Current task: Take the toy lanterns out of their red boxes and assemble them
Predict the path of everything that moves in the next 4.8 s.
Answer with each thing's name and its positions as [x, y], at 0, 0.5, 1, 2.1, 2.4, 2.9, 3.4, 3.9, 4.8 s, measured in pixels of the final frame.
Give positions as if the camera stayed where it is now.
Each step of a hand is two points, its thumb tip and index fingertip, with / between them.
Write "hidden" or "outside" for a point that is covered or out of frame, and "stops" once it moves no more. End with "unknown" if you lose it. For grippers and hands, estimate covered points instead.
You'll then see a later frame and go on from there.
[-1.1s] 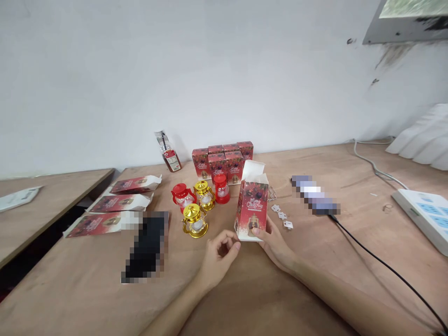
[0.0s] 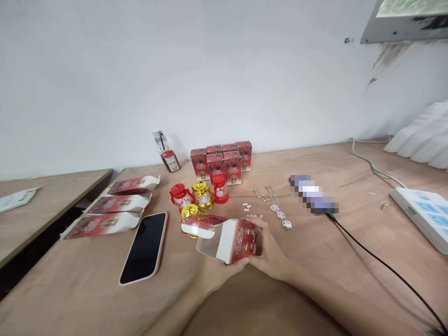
red Christmas lantern box: [231, 240] [227, 225] [228, 227] [224, 224] stops
left hand: [245, 257]/[239, 239] [237, 248]/[225, 236] [235, 249]/[220, 238] [233, 243]/[219, 234] [226, 235]/[220, 225] [223, 236]/[220, 226] [223, 235]/[220, 225] [222, 233]/[220, 226] [219, 228]/[222, 223]
right hand: [239, 257]/[246, 224] [243, 259]/[244, 223] [242, 258]/[245, 224] [255, 235]/[245, 225] [254, 240]/[246, 225] [242, 258]/[243, 226] [244, 261]/[246, 226] [248, 262]/[249, 223] [245, 265]/[246, 218]

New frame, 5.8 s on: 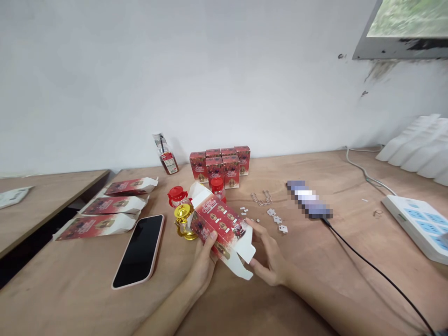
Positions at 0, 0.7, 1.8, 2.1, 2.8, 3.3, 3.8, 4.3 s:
red Christmas lantern box: [219, 228] [219, 228] [229, 234] [228, 230] [225, 230] stops
left hand: [215, 229]/[216, 221] [220, 231]/[219, 224] [226, 234]/[223, 223] [226, 234]/[226, 228] [224, 235]/[225, 227] [225, 231]/[220, 221] stops
right hand: [250, 259]/[248, 220] [249, 240]/[247, 220] [246, 274]/[226, 248] [248, 257]/[244, 218] [248, 256]/[246, 219] [246, 249]/[245, 217] stops

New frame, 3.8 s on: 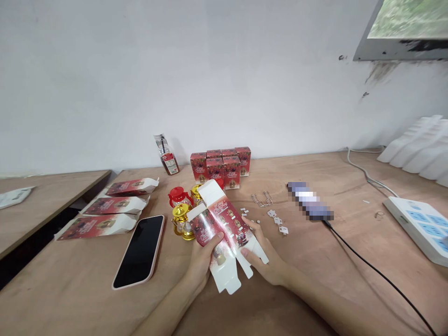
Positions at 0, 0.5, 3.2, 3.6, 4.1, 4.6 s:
red Christmas lantern box: [223, 231] [223, 232] [72, 263] stops
left hand: [225, 231]/[219, 223] [224, 232]/[218, 223] [194, 238]/[175, 225] [197, 229]/[163, 213] [225, 170]/[221, 155] [229, 173]/[231, 157]
right hand: [243, 250]/[244, 217] [243, 252]/[244, 217] [251, 241]/[246, 243] [250, 247]/[243, 248] stops

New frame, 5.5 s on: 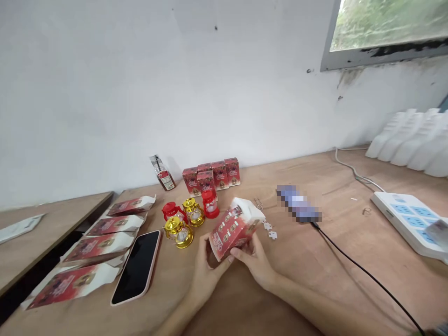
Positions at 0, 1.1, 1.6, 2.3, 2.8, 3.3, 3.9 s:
red Christmas lantern box: [232, 231] [230, 236] [227, 246] [220, 241] [218, 240] [220, 241] [225, 237]
left hand: [233, 255]/[220, 239] [202, 250]/[202, 231] [214, 246]/[211, 235] [202, 236]/[206, 234] [201, 237]/[204, 230] [208, 247]/[203, 230] [214, 257]/[204, 229]
right hand: [233, 250]/[237, 228] [244, 233]/[245, 218] [246, 230]/[241, 221] [255, 223]/[246, 221] [239, 233]/[237, 230] [240, 233]/[241, 239] [243, 235]/[246, 236]

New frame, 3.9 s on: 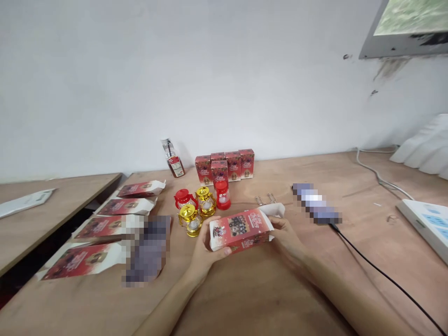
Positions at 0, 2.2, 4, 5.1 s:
red Christmas lantern box: [239, 230] [248, 226] [84, 259] [61, 297]
white toy lantern: hidden [303, 233] [305, 212] [300, 205]
left hand: [230, 250]/[217, 220] [218, 229]/[222, 229] [73, 303]/[68, 308] [206, 309]/[207, 291]
right hand: [259, 230]/[262, 231] [247, 246]/[244, 240] [255, 237]/[246, 243] [291, 204]/[288, 200]

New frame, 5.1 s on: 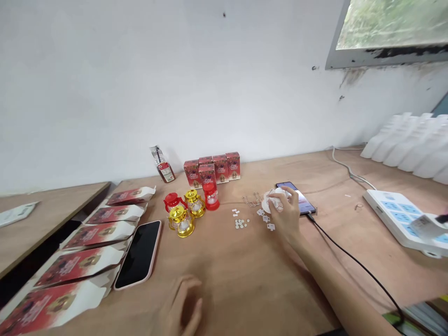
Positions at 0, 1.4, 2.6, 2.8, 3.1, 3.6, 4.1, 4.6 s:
white toy lantern: [279, 201] [224, 224] [211, 240] [213, 240] [216, 239] [211, 236] stops
left hand: [197, 302]/[198, 285] [218, 229]/[216, 226] [223, 241]/[212, 228] [222, 240]/[215, 228] [227, 243]/[228, 232] [223, 236]/[219, 225] stops
right hand: [273, 200]/[270, 197] [249, 214]/[254, 221] [258, 198]/[257, 200] [250, 205]/[248, 204] [229, 242]/[227, 243] [243, 213]/[244, 218] [227, 235]/[225, 233] [226, 242]/[219, 244]

